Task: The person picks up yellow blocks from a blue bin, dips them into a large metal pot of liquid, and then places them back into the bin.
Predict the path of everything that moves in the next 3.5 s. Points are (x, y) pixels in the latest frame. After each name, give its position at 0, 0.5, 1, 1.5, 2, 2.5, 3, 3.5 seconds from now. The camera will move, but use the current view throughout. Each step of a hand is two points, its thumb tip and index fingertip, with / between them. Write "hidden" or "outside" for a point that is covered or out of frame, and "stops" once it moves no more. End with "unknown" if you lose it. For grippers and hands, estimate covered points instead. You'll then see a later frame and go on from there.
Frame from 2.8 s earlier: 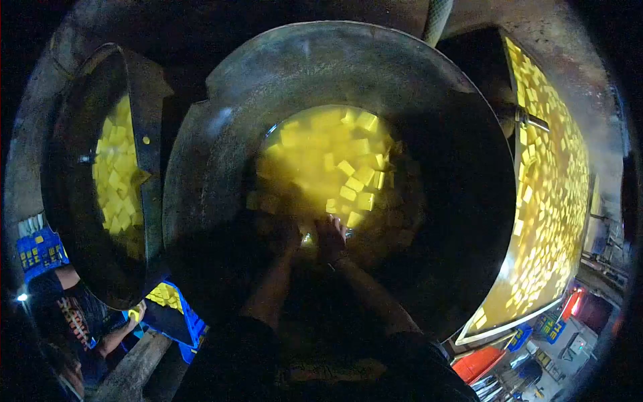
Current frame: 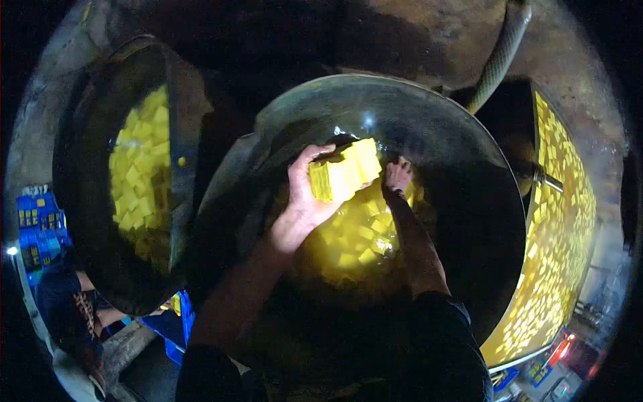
stack of yellow tofu blocks: (345, 171) (161, 318) (141, 337) (153, 345) (162, 299) hidden hidden hidden
handful of yellow tofu blocks: hidden (376, 199) (139, 374) (155, 346) (155, 303) hidden hidden hidden
left hand: (315, 142)/(347, 141) (163, 312)/(162, 285) (132, 340)/(133, 325) (147, 331)/(150, 319) (176, 304)/(169, 303) (179, 314)/(176, 312) (163, 299)/(156, 299) (354, 361)/(361, 344)
right hand: (390, 163)/(393, 165) (382, 191)/(376, 182) (139, 377)/(133, 364) (140, 349)/(129, 332) (155, 308)/(154, 297) (168, 312)/(169, 297) (153, 326)/(155, 313) (381, 313)/(385, 293)

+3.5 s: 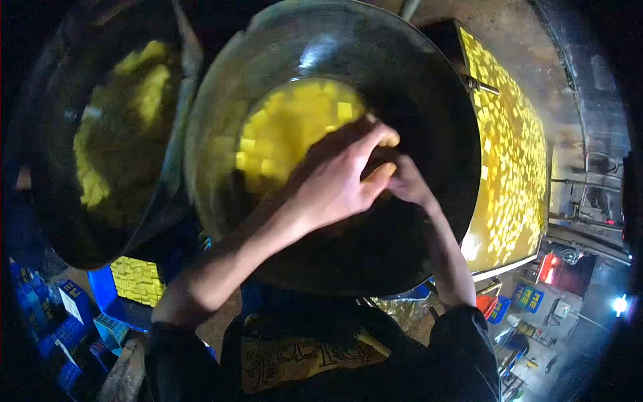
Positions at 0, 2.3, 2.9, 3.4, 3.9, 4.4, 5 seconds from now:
stack of yellow tofu blocks: hidden (330, 130) (321, 116) (320, 64) (116, 276) (131, 329) (137, 308)
handful of yellow tofu blocks: hidden hidden hidden hidden (315, 153) (136, 339) (137, 306)
left hand: (378, 170)/(378, 144) (321, 122)/(326, 119) (315, 109)/(325, 108) (298, 49)/(316, 49) (104, 305)/(90, 263) (126, 327)/(121, 308) (127, 309)/(132, 292)
right hand: (375, 178)/(371, 162) (339, 130)/(338, 120) (352, 146)/(356, 147) (335, 132)/(341, 128) (314, 149)/(304, 136) (131, 339)/(124, 328) (132, 316)/(136, 307)

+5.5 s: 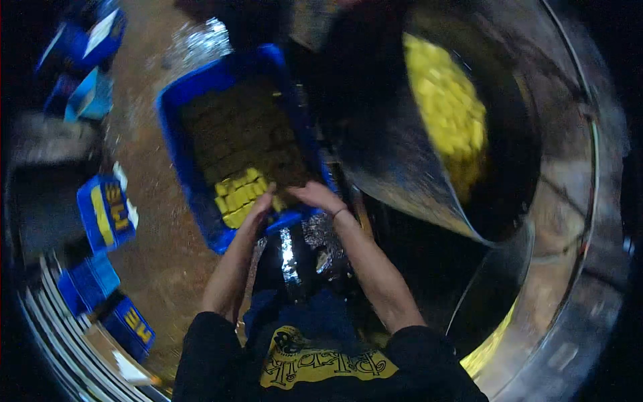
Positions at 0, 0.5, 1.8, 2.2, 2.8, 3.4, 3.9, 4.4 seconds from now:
stack of yellow tofu blocks: hidden hidden hidden hidden (456, 266) (463, 258) (495, 255) (517, 262)
left hand: (270, 181)/(272, 191) (530, 295)/(541, 286) (422, 283)/(427, 281) (454, 279)/(454, 273) (458, 267)/(459, 261) (466, 250)/(467, 249) (500, 246)/(500, 247) (523, 265)/(520, 245)
right hand: (292, 195)/(292, 191) (492, 326)/(501, 312) (450, 272)/(452, 270) (465, 268)/(466, 267) (459, 269)/(460, 263) (440, 277)/(440, 278) (436, 269)/(437, 266) (465, 279)/(460, 269)

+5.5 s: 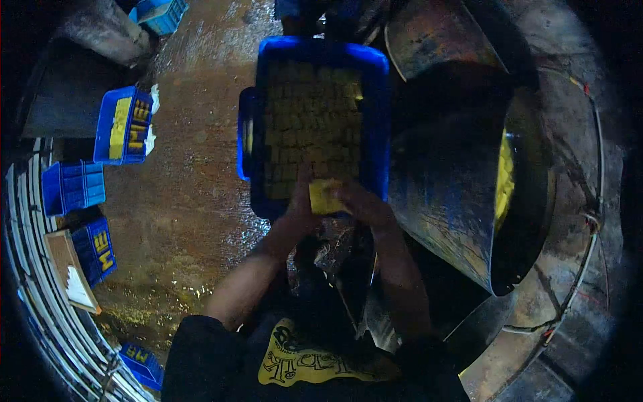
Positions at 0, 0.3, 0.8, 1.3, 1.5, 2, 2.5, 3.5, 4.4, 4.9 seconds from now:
stack of yellow tofu blocks: (325, 196) (282, 183) hidden hidden hidden hidden hidden hidden hidden hidden
stack of yellow tofu blocks: hidden hidden hidden hidden hidden hidden hidden (442, 302) (459, 299) (487, 307)
left hand: (306, 167)/(333, 173) (276, 157)/(278, 152) (311, 170)/(305, 159) (478, 343)/(483, 338) (417, 307)/(420, 305) (394, 295)/(391, 289) (426, 299)/(421, 296) (445, 298)/(445, 295) (463, 297)/(462, 295) (496, 299)/(494, 301)
right hand: (333, 199)/(330, 179) (279, 180)/(290, 168) (398, 256)/(393, 234) (441, 343)/(445, 336) (411, 322)/(412, 315) (386, 303)/(383, 299) (439, 293)/(440, 293) (443, 312)/(444, 307) (445, 311)/(446, 307) (424, 307)/(426, 303)

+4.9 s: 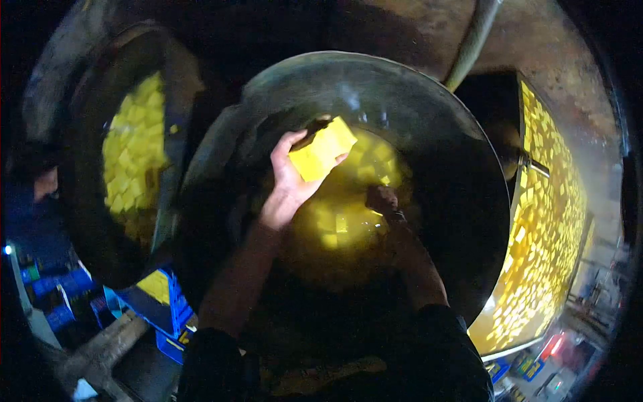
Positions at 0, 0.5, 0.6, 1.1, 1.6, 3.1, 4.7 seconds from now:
stack of yellow tofu blocks: (321, 149) (115, 315) (113, 323) (126, 323) (139, 291) hidden hidden
handful of yellow tofu blocks: hidden (225, 301) (150, 341) (130, 327) (135, 292) hidden hidden
left hand: (295, 128)/(322, 117) (112, 319)/(102, 289) (106, 335)/(99, 309) (125, 316)/(124, 302) (135, 291)/(141, 280) (319, 241)/(321, 231) (360, 194)/(368, 177)
right hand: (368, 201)/(369, 191) (232, 305)/(218, 278) (154, 346)/(144, 328) (121, 336)/(115, 319) (131, 290)/(139, 291) (348, 242)/(354, 229) (392, 163)/(386, 154)

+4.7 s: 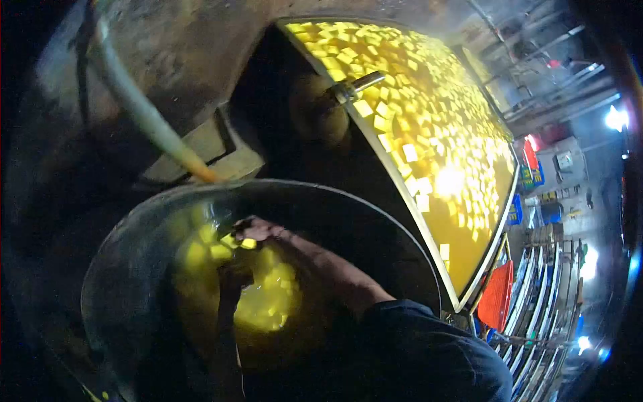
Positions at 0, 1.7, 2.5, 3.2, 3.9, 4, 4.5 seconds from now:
stack of yellow tofu blocks: (237, 269) (178, 307) outside outside outside outside outside
left hand: (246, 277)/(237, 259) (158, 321)/(160, 302) unknown
right hand: (240, 230)/(230, 227) (241, 291)/(247, 283) outside outside outside outside outside

